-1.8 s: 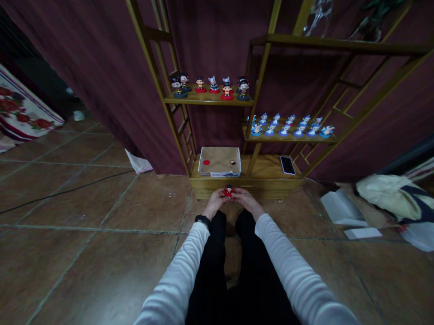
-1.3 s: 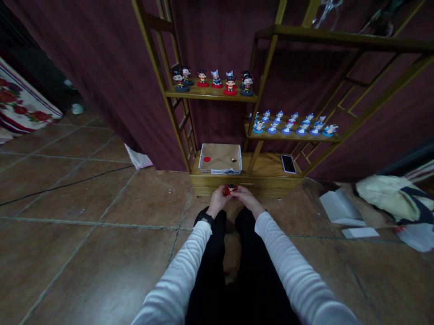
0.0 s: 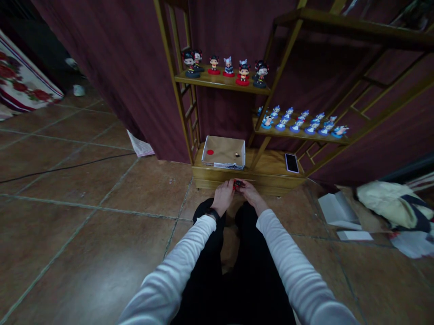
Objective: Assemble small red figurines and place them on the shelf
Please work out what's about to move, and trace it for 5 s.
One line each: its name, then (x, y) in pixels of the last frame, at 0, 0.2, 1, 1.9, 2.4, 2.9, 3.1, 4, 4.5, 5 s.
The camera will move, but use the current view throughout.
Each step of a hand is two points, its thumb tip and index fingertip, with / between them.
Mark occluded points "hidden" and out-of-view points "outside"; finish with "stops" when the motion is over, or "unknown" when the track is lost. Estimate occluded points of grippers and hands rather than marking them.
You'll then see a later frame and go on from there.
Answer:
small black-haired figurine with red base: (237, 185) (239, 186) (232, 185) (232, 183) (233, 183) (236, 185) (237, 186) (228, 184) (229, 184) (232, 182)

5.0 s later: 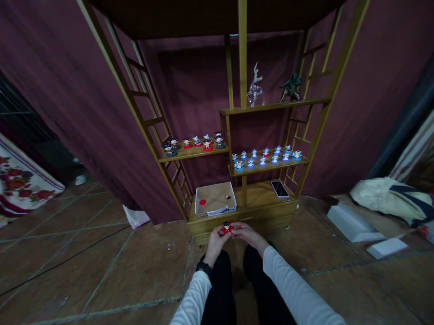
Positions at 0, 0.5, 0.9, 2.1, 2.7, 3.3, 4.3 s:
small black-haired figurine with red base: (226, 229) (229, 224) (227, 226) (230, 232) (236, 220) (237, 214) (232, 218)
left hand: (232, 233)/(228, 227) (235, 228)/(230, 222) (231, 227)/(228, 221) (231, 232)/(231, 231) (233, 225)/(234, 220) (232, 219)/(234, 211) (232, 220)/(234, 218)
right hand: (232, 231)/(230, 227) (234, 225)/(233, 222) (230, 227)/(230, 225) (231, 233)/(230, 231) (234, 225)/(234, 220) (235, 217)/(234, 210) (232, 218)/(232, 217)

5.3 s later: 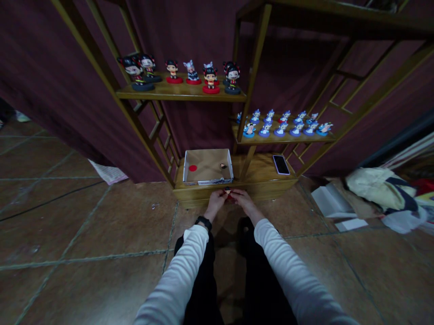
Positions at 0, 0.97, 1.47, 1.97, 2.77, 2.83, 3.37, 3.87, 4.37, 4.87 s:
left hand: (228, 194)/(229, 197) (229, 195)/(229, 198) (230, 193)/(230, 196) (230, 194)/(230, 196) (230, 193)/(230, 194) (229, 193)/(230, 193) (228, 192)/(227, 188) stops

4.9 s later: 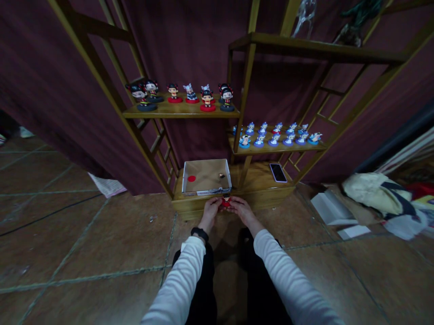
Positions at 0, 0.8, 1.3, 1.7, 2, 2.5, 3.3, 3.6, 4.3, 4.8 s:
small black-haired figurine with red base: (225, 202) (226, 201) (228, 201) (227, 201) (229, 200) (228, 202) (228, 201) (229, 200) (232, 202) (234, 203)

